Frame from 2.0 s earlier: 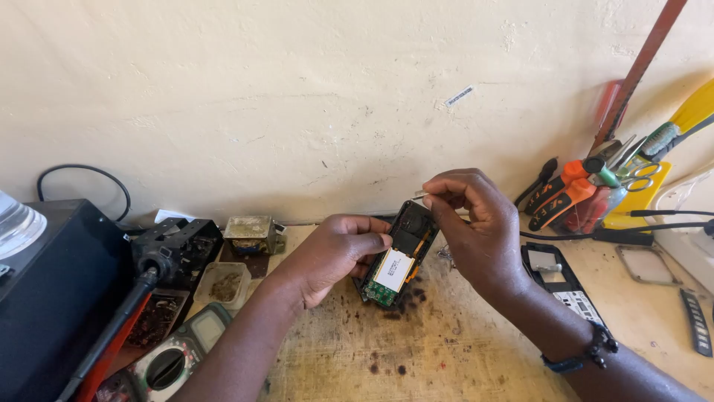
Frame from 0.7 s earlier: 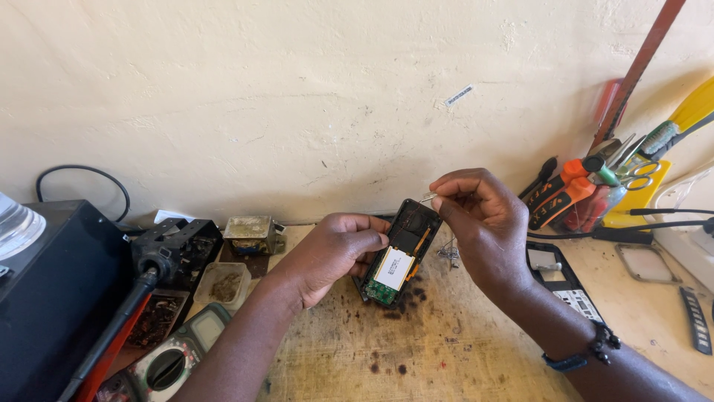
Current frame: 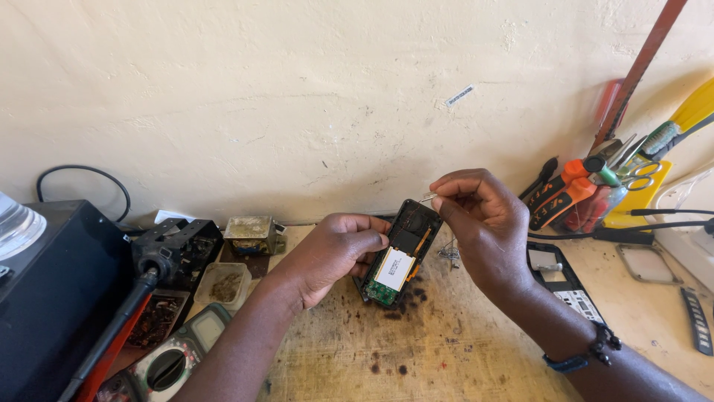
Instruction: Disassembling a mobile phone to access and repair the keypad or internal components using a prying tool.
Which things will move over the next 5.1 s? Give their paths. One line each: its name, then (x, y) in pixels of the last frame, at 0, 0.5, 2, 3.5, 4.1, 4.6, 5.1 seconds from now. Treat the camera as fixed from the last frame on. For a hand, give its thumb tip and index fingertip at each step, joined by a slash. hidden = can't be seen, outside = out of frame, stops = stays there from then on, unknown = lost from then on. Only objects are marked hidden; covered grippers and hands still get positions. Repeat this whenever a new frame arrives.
left hand: (388, 238)/(399, 238) (399, 242)/(402, 240) (394, 233)/(398, 235) (404, 243)/(406, 241) (401, 242)/(403, 241) (397, 235)/(399, 237) (394, 234)/(398, 239)
right hand: (433, 199)/(439, 192) (428, 197)/(434, 192) (424, 199)/(430, 191) (424, 203)/(434, 200) (437, 212)/(439, 209) (426, 208)/(430, 201) (421, 210)/(423, 200)

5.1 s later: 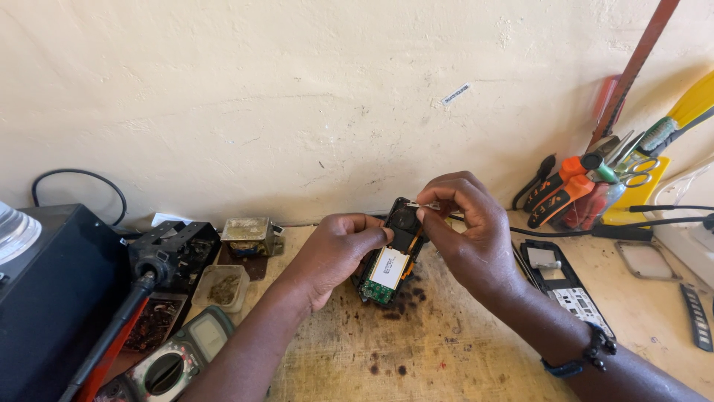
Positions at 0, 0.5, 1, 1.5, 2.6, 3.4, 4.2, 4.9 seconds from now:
opened black mobile phone with exposed circuit board: (394, 252) (388, 248) (389, 251) (393, 254) (382, 249) (381, 258) (371, 271) (375, 274)
left hand: (392, 233)/(395, 238) (387, 230)/(391, 232) (390, 228)/(392, 237) (390, 229)/(391, 234) (376, 226)/(377, 226) (355, 207)/(334, 231) (377, 225)/(384, 202) (378, 228)/(387, 207)
right hand: (418, 209)/(420, 199) (415, 208)/(419, 192) (410, 207)/(414, 205) (409, 208)/(413, 211) (413, 212)/(408, 196) (405, 217)/(402, 199) (397, 225)/(389, 215) (396, 227)/(392, 222)

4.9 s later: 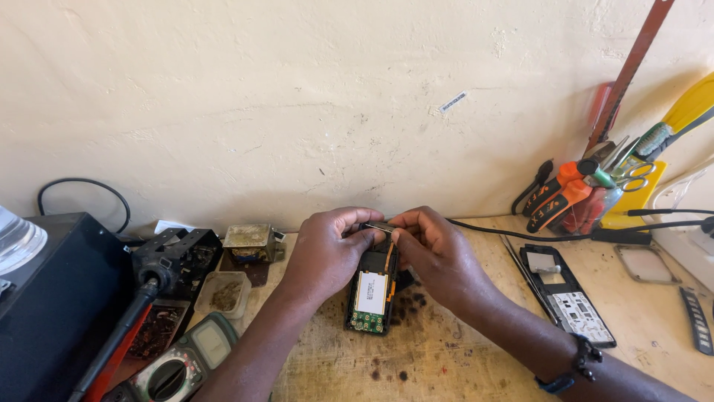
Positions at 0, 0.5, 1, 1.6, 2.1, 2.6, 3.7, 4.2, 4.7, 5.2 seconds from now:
opened black mobile phone with exposed circuit board: (374, 279) (372, 281) (373, 283) (376, 287) (379, 288) (379, 289) (385, 291) (382, 290) (376, 290) (369, 285)
left hand: (376, 233)/(385, 212) (376, 238)/(380, 221) (378, 243)/(383, 225) (378, 245)/(381, 229) (380, 249)/(383, 232) (381, 249)/(384, 232) (367, 232)/(382, 231) (369, 228)/(384, 225) (372, 240)/(382, 228) (384, 247)/(385, 228)
right hand: (394, 233)/(391, 227) (392, 234)/(396, 219) (394, 236)/(396, 239) (401, 238)/(402, 243) (394, 236)/(395, 245) (392, 236)/(391, 246) (393, 241)/(399, 240) (396, 237)/(393, 239) (394, 239)/(392, 239) (391, 237)/(394, 226)

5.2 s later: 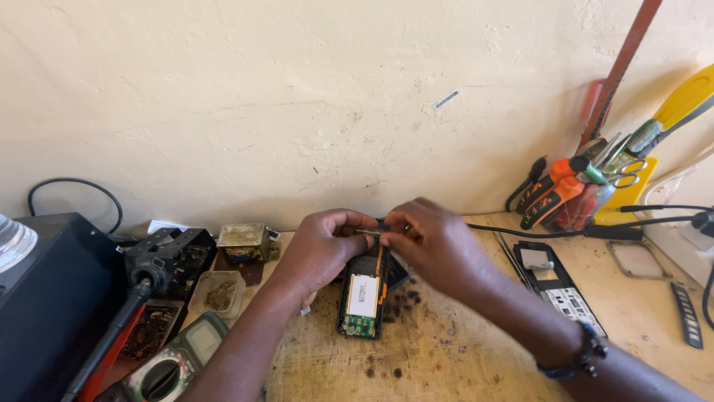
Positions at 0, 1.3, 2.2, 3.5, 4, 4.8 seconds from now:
metal tweezers: (514, 266) (504, 295) (408, 239) (401, 232) (431, 206) (417, 278)
left hand: (379, 245)/(380, 227) (365, 237)/(375, 218) (370, 242)/(375, 224) (373, 247)/(376, 235) (370, 235)/(375, 228) (349, 219)/(356, 208)
right hand: (387, 236)/(389, 225) (463, 247)/(470, 249) (400, 238)/(388, 213) (383, 236)/(374, 233) (402, 219)/(399, 217) (432, 278)/(447, 282)

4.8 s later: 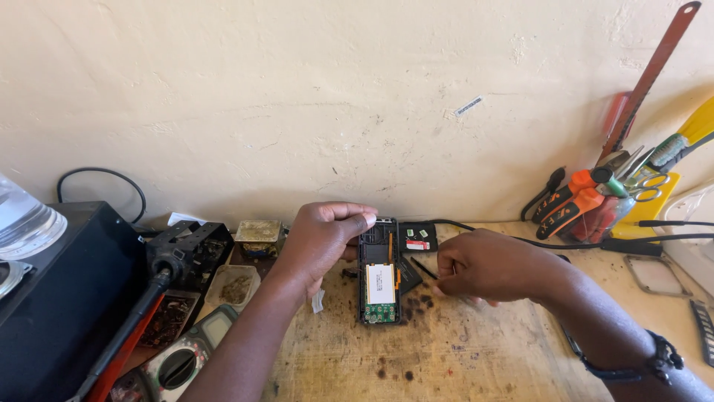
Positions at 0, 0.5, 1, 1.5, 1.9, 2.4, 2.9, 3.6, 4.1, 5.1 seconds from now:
opened black mobile phone with exposed circuit board: (379, 271) (388, 274) (386, 257) (380, 252) (382, 253) (383, 254) (387, 255) (390, 257) (391, 261) (390, 263)
metal tweezers: (437, 279) (456, 287) (456, 287) (456, 287) (456, 287) (456, 287) hidden hidden hidden hidden
left hand: (366, 219)/(372, 210) (377, 222)/(382, 211) (368, 234)/(374, 211) (372, 239)/(381, 209) (372, 241)/(380, 209) (373, 240)/(383, 213) (378, 245)/(388, 216) (385, 239)/(394, 213) (385, 240)/(390, 215) (383, 234)/(387, 214)
right hand: (446, 282)/(461, 287) (404, 240)/(399, 222) (410, 225)/(406, 210) (407, 222)/(402, 206) (408, 223)/(403, 209) (407, 225)/(404, 209) (389, 230)/(399, 213) (385, 229)/(399, 214) (393, 226)/(397, 215) (395, 229)/(398, 216)

